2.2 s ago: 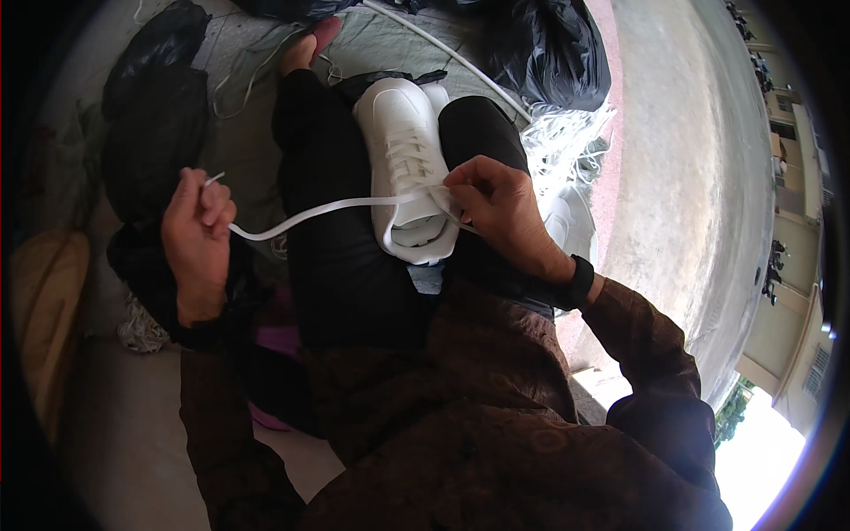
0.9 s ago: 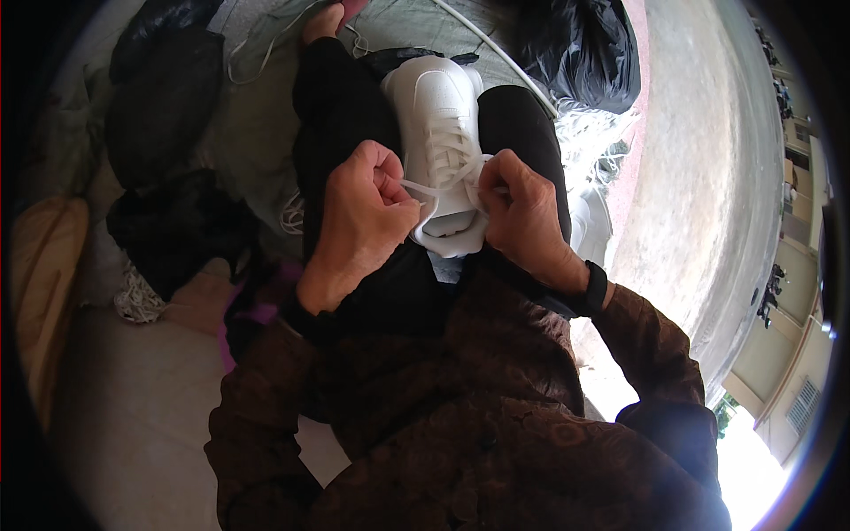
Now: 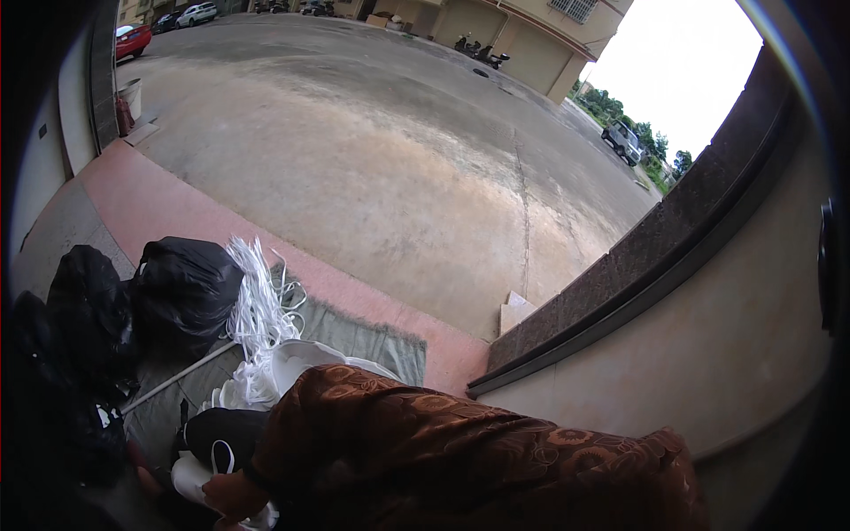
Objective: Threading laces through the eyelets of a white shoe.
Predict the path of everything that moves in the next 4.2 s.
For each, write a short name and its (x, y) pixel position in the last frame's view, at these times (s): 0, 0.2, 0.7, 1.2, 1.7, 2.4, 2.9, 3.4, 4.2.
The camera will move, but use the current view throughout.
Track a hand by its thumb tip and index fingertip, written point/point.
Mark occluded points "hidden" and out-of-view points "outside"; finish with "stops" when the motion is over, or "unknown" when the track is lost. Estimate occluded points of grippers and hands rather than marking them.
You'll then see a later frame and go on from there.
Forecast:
white shoe upper: (197, 481) (198, 478) (204, 484) (213, 502) (217, 501) (217, 495) stops
flat white shoelace: (222, 455) (215, 481) (229, 486) (236, 501) (255, 526) outside (223, 508) (261, 513) (211, 496)
left hand: (247, 528)/(237, 521) (241, 521)/(221, 511) (242, 526)/(234, 523) (261, 525)/(248, 525) (312, 530)/(306, 530) (235, 507)/(230, 508) (272, 520)/(268, 507) (251, 530)/(251, 516) (157, 518)/(146, 510)
right hand: (243, 510)/(230, 505) outside (242, 527)/(238, 519) (258, 514)/(253, 513) outside outside (146, 510)/(149, 501) outside (216, 516)/(208, 513)

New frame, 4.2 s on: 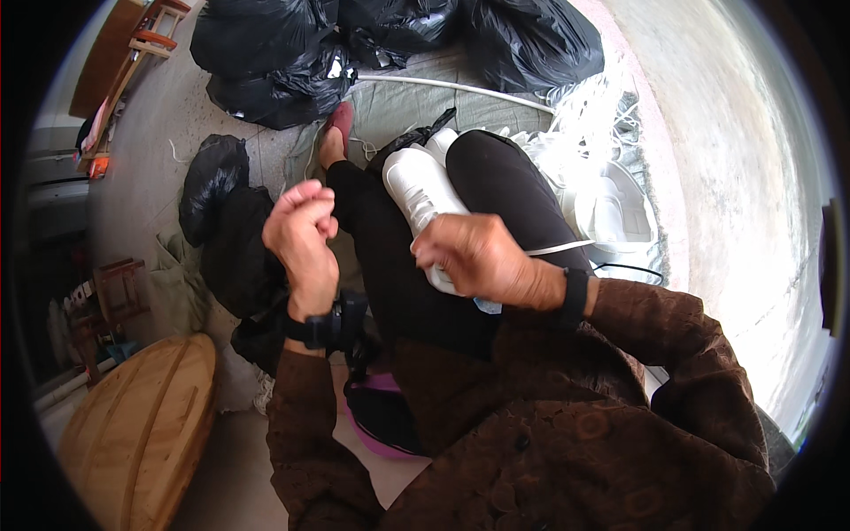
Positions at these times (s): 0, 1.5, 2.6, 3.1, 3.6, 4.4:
white shoe upper: (612, 210) (612, 210) (442, 267) (427, 225) stops
left hand: (324, 198)/(315, 181) (344, 237)/(335, 224) (435, 331)/(402, 314) (425, 288)/(409, 273) (431, 301)/(409, 288) (422, 302)/(404, 282)
right hand: (427, 255)/(425, 247) (577, 199)/(591, 159) (501, 335)/(490, 325) (481, 255)/(469, 239) (538, 170)/(539, 160) (667, 60)/(670, 59)

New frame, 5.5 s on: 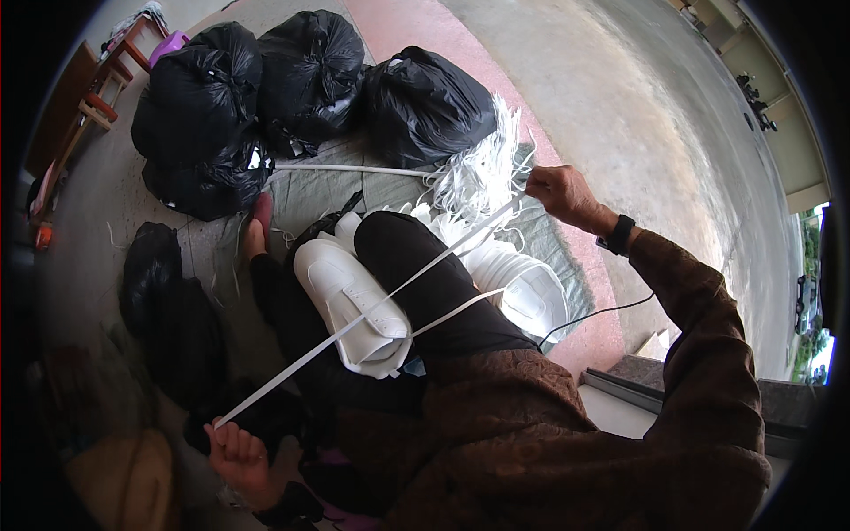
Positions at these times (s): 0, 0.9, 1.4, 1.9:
flat white shoelace: (379, 304) (325, 281) (322, 286) (329, 284)
left hand: (206, 421)/(221, 441) (297, 342)/(296, 336) (317, 305)/(304, 314) (330, 307)/(307, 314)
right hand: (522, 188)/(527, 187) (378, 274)/(382, 286) (362, 282)/(354, 282) (366, 285)/(366, 274)

